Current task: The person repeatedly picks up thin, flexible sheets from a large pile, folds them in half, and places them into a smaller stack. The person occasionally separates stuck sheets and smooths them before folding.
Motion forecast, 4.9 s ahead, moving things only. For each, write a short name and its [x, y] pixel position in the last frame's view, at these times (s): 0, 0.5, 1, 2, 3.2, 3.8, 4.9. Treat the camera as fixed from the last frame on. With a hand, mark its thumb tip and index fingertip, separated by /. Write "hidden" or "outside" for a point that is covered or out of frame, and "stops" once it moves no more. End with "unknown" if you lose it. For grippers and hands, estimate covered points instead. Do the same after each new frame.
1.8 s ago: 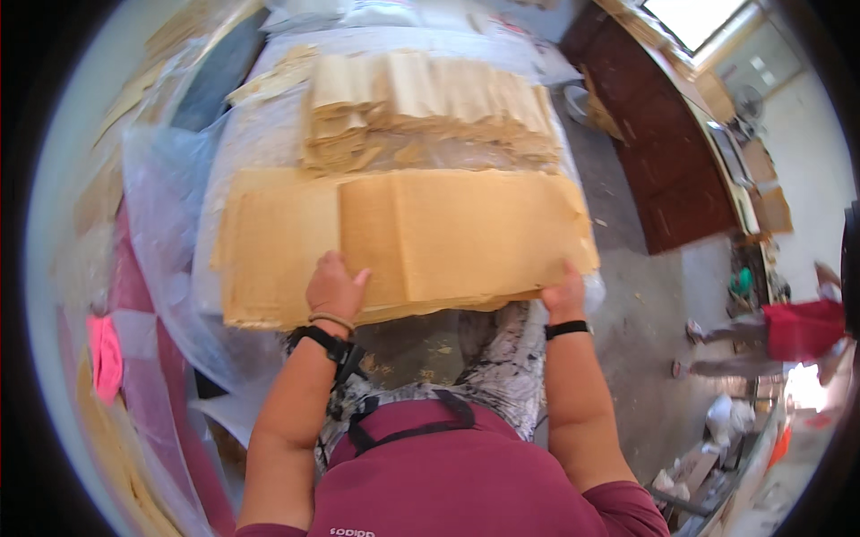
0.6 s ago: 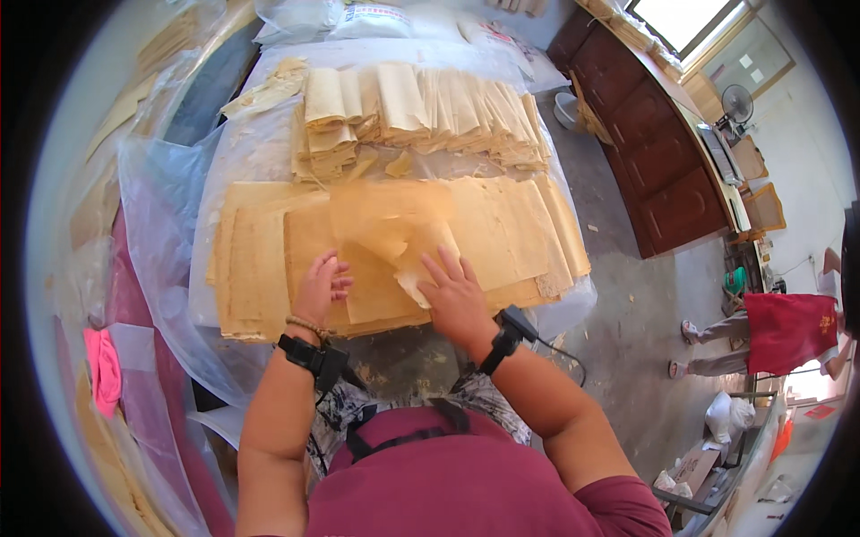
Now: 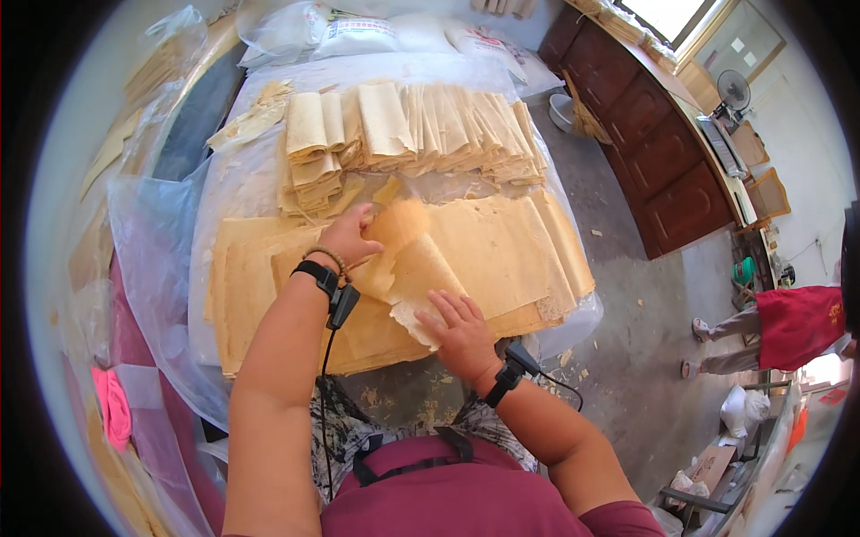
thin tan sheet with torn edge: [396, 268] [404, 269] [407, 275] [388, 277] [381, 272] [388, 281] [419, 277]
left hand: [377, 245]/[366, 208] [372, 254]/[379, 217] [394, 249]/[409, 211] [339, 297]/[347, 291] [327, 311]/[338, 287] [329, 332]/[337, 314] [366, 370]/[376, 354]
right hand: [440, 335]/[420, 312] [446, 330]/[430, 305] [439, 326]/[424, 304] [394, 338]/[386, 303] [389, 256]/[378, 233] [410, 221]/[412, 221] [472, 379]/[479, 355]

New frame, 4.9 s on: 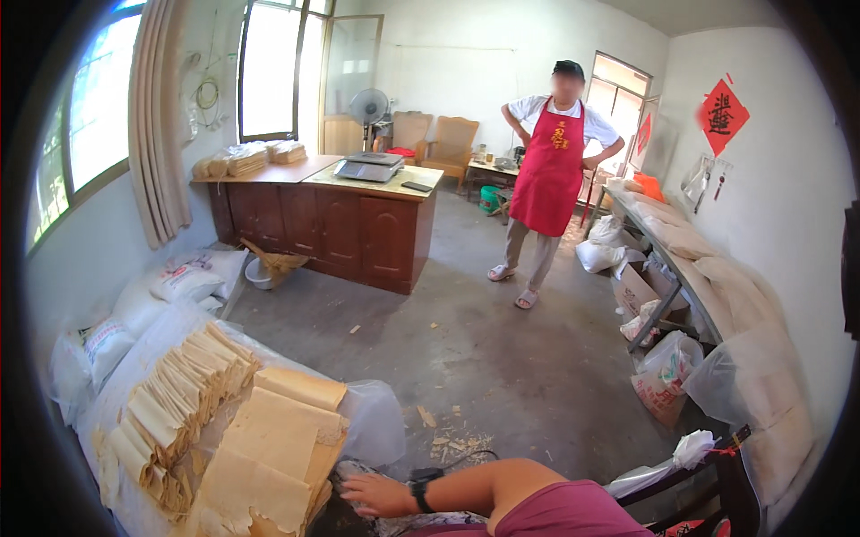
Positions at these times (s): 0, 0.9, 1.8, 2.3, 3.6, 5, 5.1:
thin tan sheet with torn edge: [255, 499] [255, 499] [255, 499] [255, 499] [255, 499] [271, 489] [272, 486]
left hand: outside [333, 536]/[330, 527] [333, 532]/[330, 525] [332, 530]/[331, 525] outside outside outside/[275, 535]
right hand: [361, 512]/[345, 496] [381, 517]/[369, 507] [381, 517]/[368, 509] [382, 516]/[369, 509] [360, 524]/[335, 512] [330, 505]/[321, 506] [322, 494]/[316, 495]

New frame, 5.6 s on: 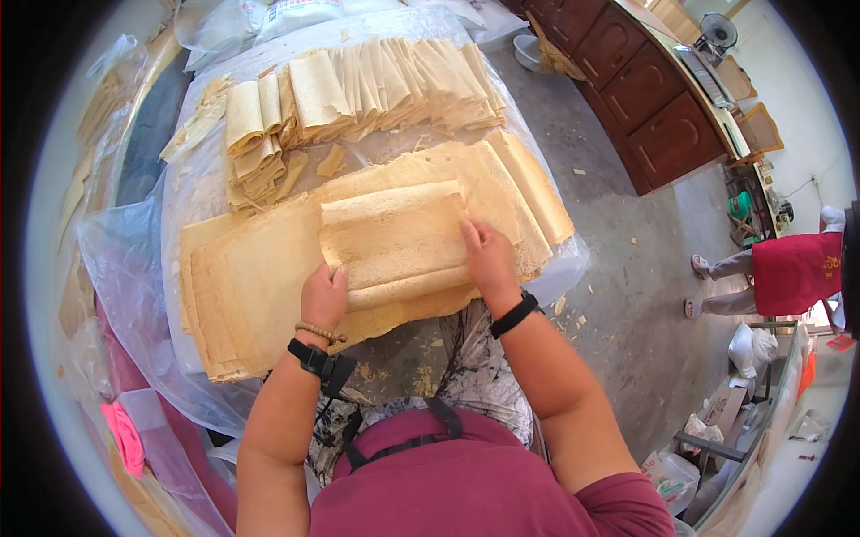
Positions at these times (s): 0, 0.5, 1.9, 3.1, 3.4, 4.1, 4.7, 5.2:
thin tan sheet with torn edge: [396, 244] [390, 239] [394, 238] [386, 252] [383, 254] [278, 104] [261, 106] [261, 106]
left hand: [342, 268]/[333, 279] [340, 262]/[335, 274] [341, 247]/[331, 254] [338, 249]/[323, 255] [337, 256]/[319, 246] [252, 131]/[256, 134] [236, 366]/[230, 364] [263, 356]/[270, 362]
right hand: [458, 230]/[468, 226] [410, 298]/[407, 258] [439, 282]/[425, 247] [437, 220]/[445, 218] [378, 287]/[374, 249] [460, 304]/[451, 289] [346, 351]/[328, 333] [335, 339]/[312, 313]

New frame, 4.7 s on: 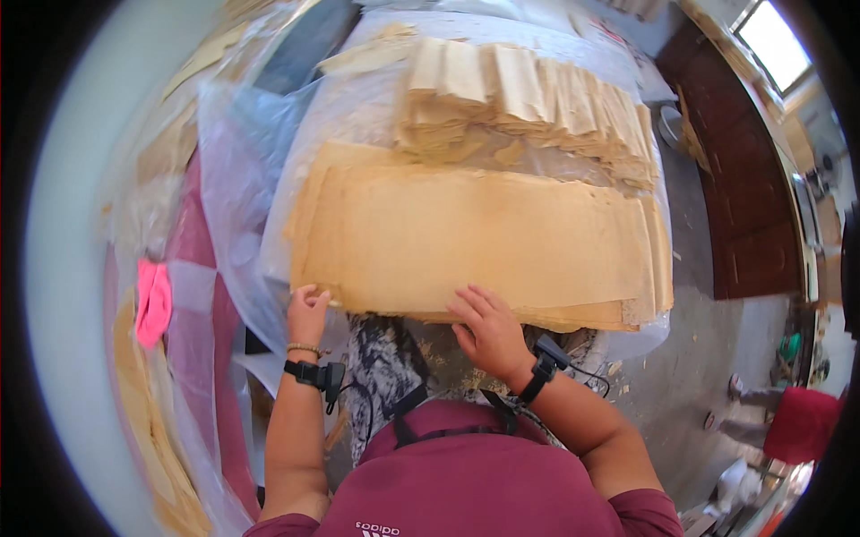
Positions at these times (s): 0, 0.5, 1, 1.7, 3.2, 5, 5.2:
thin pale tan sheet: [477, 242] [477, 242] [499, 237] [501, 225] [455, 231] [480, 251] [480, 250]
left hand: [320, 293]/[313, 289] [359, 297]/[360, 304] [403, 259]/[405, 239] [426, 265]/[442, 261] [386, 274]/[397, 274] [417, 280]/[416, 278] [429, 261]/[417, 268]
right hand: [461, 326]/[455, 304] [448, 312]/[440, 279] [432, 257]/[438, 250] [424, 367]/[422, 319] [407, 282]/[399, 249] [530, 293]/[534, 284] [529, 290]/[542, 289]

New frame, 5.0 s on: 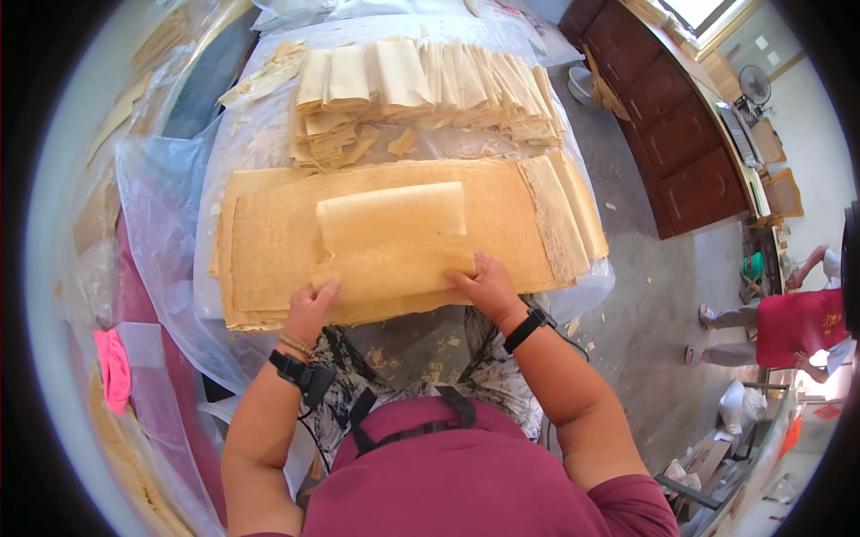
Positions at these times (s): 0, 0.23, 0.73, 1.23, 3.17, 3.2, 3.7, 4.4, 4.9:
thin pale tan sheet: [394, 244] [394, 243] [390, 244] [401, 264] [353, 65] stops
thin golden tan sheet: [490, 215] [490, 215] [490, 215] [490, 215] [490, 215] [490, 215] [490, 215] [383, 229] [414, 227]
left hand: [335, 286]/[336, 286] [342, 266]/[335, 275] [351, 271]/[336, 251] [346, 298]/[346, 286] [298, 170]/[296, 172] [294, 191]/[293, 193] [240, 311]/[241, 309] [249, 294]/[245, 300] [273, 278]/[273, 273]
right hand: [449, 273]/[452, 264] [448, 271]/[462, 267] [434, 300]/[420, 268] [467, 277]/[460, 264] [457, 333]/[451, 321] [449, 334]/[442, 322] [327, 313]/[317, 300] [319, 310]/[308, 287] [277, 284]/[283, 268]

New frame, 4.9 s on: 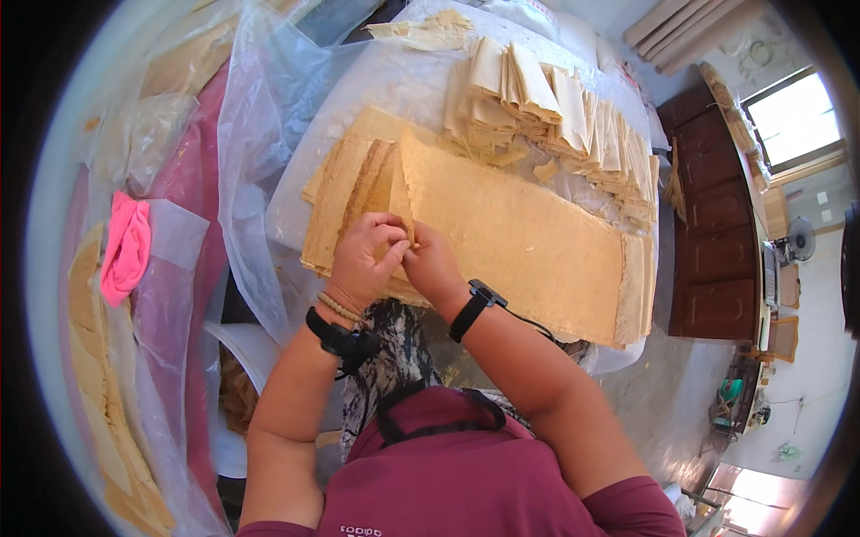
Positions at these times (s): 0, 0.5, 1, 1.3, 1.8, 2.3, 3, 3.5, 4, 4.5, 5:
thin golden tan sheet: [500, 242] [530, 190] [627, 247] [599, 274] [622, 252] [642, 266] [638, 211] [619, 167] [564, 250] [532, 269] [522, 249]
left hand: [400, 240]/[398, 234] [412, 259]/[416, 233] [478, 282]/[454, 260] [493, 234]/[478, 242] [631, 190]/[611, 176] [617, 176]/[593, 156] [706, 167]/[683, 151] [700, 27]/[670, 20] [344, 250]/[341, 251] [395, 299]/[385, 288] [343, 225]/[343, 221]
right hand: [388, 244]/[394, 230] [568, 209]/[548, 203] [447, 300]/[445, 246] [503, 339]/[503, 331] [537, 304]/[558, 280] [544, 302]/[561, 284] [575, 281]/[590, 266] [578, 283]/[595, 264] [567, 321]/[540, 327] [550, 308]/[528, 304] [595, 307]/[587, 300]

